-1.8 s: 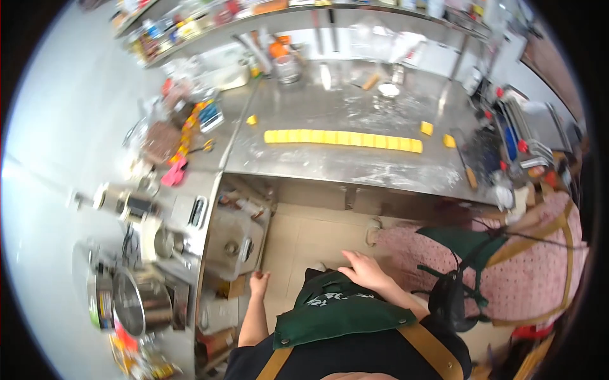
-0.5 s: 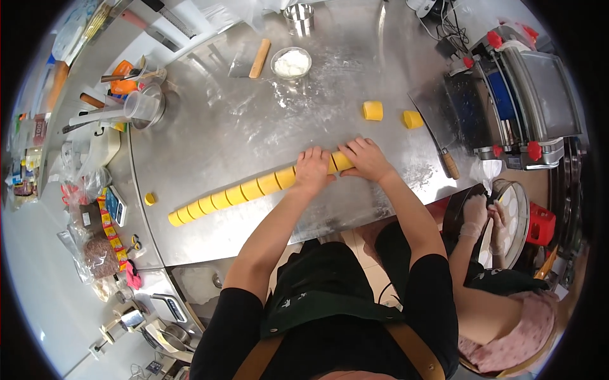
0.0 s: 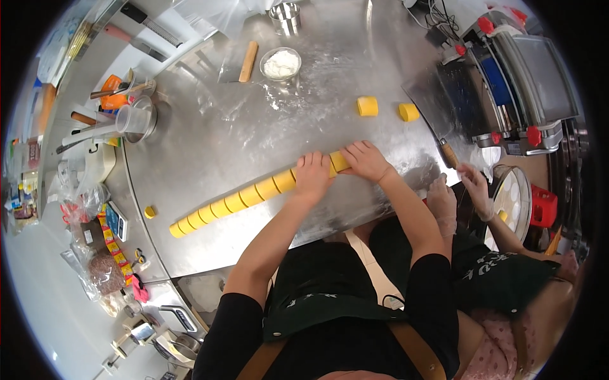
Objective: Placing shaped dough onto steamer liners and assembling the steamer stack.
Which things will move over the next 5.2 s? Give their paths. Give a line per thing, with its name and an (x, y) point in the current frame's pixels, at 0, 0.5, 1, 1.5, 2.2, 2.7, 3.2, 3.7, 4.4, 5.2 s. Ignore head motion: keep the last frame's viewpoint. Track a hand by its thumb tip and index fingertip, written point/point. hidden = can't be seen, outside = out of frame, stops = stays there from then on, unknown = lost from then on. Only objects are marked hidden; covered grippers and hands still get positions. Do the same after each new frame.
yellow dough piece: (325, 166) (325, 165) (329, 184) (355, 233) (470, 224) (492, 187) (487, 164) (486, 163) (494, 169) (494, 169)
yellow dough piece: (341, 161) (341, 158) (392, 149) (441, 229) (479, 263) (503, 256) (513, 247) (511, 245) (519, 231) (521, 217)
yellow dough piece: (358, 155) (357, 153) (381, 170) (427, 241) (473, 267) (500, 259) (513, 254) (514, 253) (524, 236) (529, 228)
left hand: (332, 177)/(328, 158) (331, 175)/(327, 158) (334, 195)/(324, 174) (347, 237)/(343, 219) (454, 226)/(457, 213) (482, 190)/(480, 177) (481, 165)/(473, 156) (482, 163)/(473, 154) (499, 221)/(495, 221) (503, 212)/(500, 205)
right hand: (345, 172)/(343, 151) (347, 172)/(345, 153) (384, 152)/(383, 150) (428, 224)/(412, 210) (460, 263)/(455, 250) (484, 260)/(480, 250) (498, 249)/(490, 246) (498, 249)/(490, 246) (497, 232)/(499, 227) (503, 225)/(506, 214)

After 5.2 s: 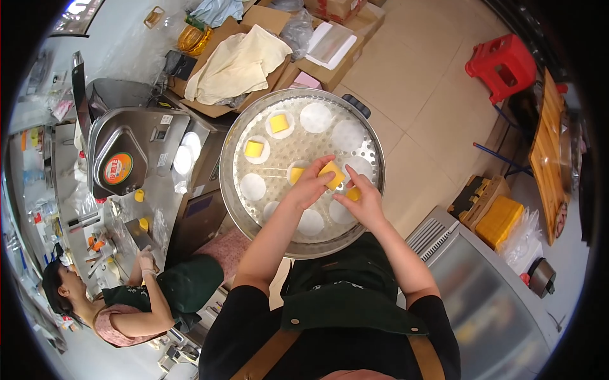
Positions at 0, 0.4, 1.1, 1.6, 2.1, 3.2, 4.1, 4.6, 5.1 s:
yellow dough piece: (331, 175) (326, 160) (315, 119) (310, 115) (312, 113) (311, 115) (314, 120) stops
yellow dough piece: (353, 194) (361, 205) (361, 223) (362, 222) (362, 224) hidden (364, 203) (348, 189) (344, 156)
left hand: (332, 172)/(334, 158) (332, 158)/(327, 148) (323, 122)/(316, 111) (320, 129)/(301, 108) (316, 119)/(301, 104) (316, 123)/(300, 114) (348, 194)/(342, 179) (340, 189)/(342, 180) (354, 166)/(342, 153)
right hand: (338, 196)/(350, 168) (349, 189)/(358, 172) (362, 205)/(356, 206) stops

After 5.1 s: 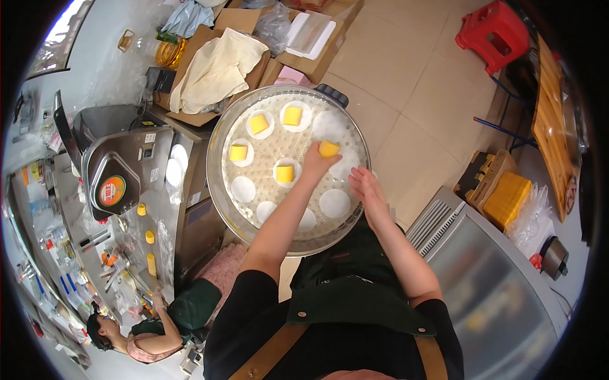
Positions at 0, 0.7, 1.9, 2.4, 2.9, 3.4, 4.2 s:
yellow dough piece: (328, 149) (330, 125) stops
left hand: (341, 158)/(328, 145) (336, 135)/(318, 120) (252, 154)/(229, 150) (255, 149)/(237, 145) (253, 146)/(235, 146) (249, 166)/(227, 157) (266, 231)/(258, 220)
right hand: (366, 175)/(359, 168) (365, 199)/(361, 191) (353, 208)/(349, 204) (344, 211)/(341, 208) (345, 211)/(342, 207) (338, 207)/(337, 204) (293, 230)/(295, 225)

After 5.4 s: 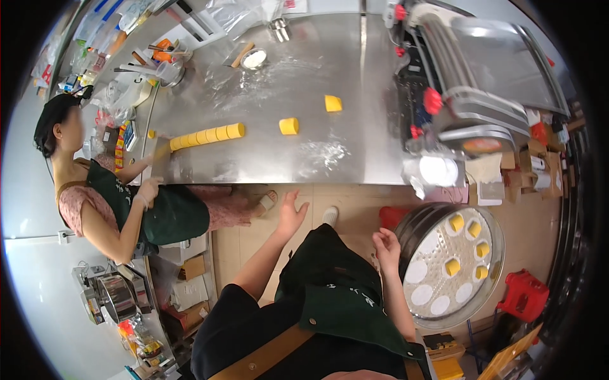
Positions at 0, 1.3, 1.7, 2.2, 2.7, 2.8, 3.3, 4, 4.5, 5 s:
yellow dough piece: (289, 126) (292, 131) (290, 132) (293, 136) (327, 173) (369, 203) (461, 292) (466, 291) stops
yellow dough piece: (236, 130) (240, 134) (240, 137) (242, 140) (287, 166) (311, 185) (385, 250) (425, 279) (434, 302) (435, 302)
left hand: (305, 205)/(297, 191) (247, 147)/(232, 128) (239, 147)/(243, 126) (243, 149)/(242, 134) (288, 177)/(290, 166) (310, 196)/(313, 185) (378, 258)/(384, 244) (416, 285)/(426, 271) (429, 295)/(435, 302) (430, 296)/(438, 302)
right hand: (375, 237)/(379, 230) (287, 145)/(301, 124) (291, 145)/(288, 124) (294, 141)/(294, 130) (317, 176)/(326, 164) (357, 204)/(368, 193) (456, 288)/(464, 293) (464, 296)/(472, 305) (403, 343)/(407, 346) (400, 338)/(404, 339)

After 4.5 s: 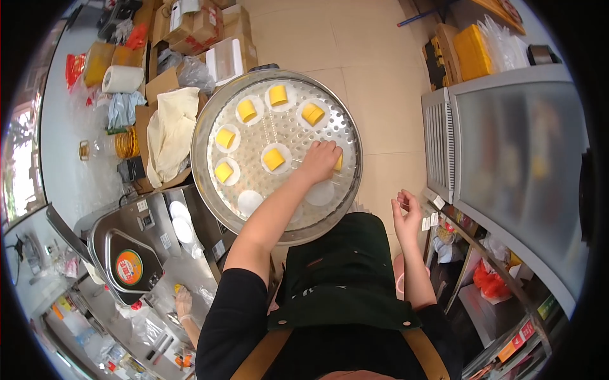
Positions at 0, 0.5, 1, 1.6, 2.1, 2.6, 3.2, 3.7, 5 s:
yellow dough piece: (221, 339) (221, 339) (221, 339) (221, 339) (221, 339) (226, 338) (228, 326) (303, 225) (314, 189)
yellow dough piece: (225, 346) (225, 346) (225, 346) (225, 346) (225, 346) (227, 346) (227, 341) (250, 278) (289, 204)
left hand: (329, 167)/(338, 154) (332, 162)/(340, 146) (298, 227)/(281, 215) (242, 318)/(230, 324) (237, 341)/(223, 341) (235, 339)/(227, 336) (236, 337)/(227, 338) (264, 275)/(250, 268) (303, 205)/(285, 204)
right hand: (395, 201)/(402, 192) (385, 210)/(390, 199) (340, 190)/(340, 176) (242, 277)/(233, 272) (232, 332)/(220, 334) (231, 333)/(225, 335) (236, 328)/(225, 321) (311, 229)/(304, 208) (320, 194)/(320, 170)

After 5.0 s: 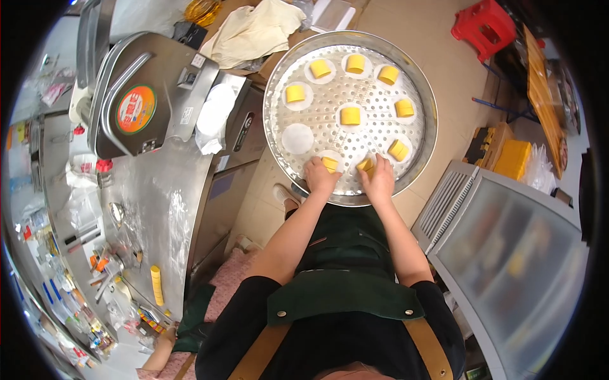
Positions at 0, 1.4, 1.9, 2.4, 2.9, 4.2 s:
yellow dough piece: (155, 272) (162, 267) (160, 257) (293, 162) (296, 140) (298, 136)
left hand: (337, 174)/(321, 162) (169, 267)/(161, 263) (163, 258)/(154, 252) (290, 167)/(296, 150) (299, 143)/(302, 139) (292, 145)/(295, 128)
right hand: (364, 173)/(378, 155) (233, 232)/(230, 223) (255, 234)/(255, 221) (336, 228)/(344, 215) (374, 228)/(385, 218) (355, 224)/(367, 214)

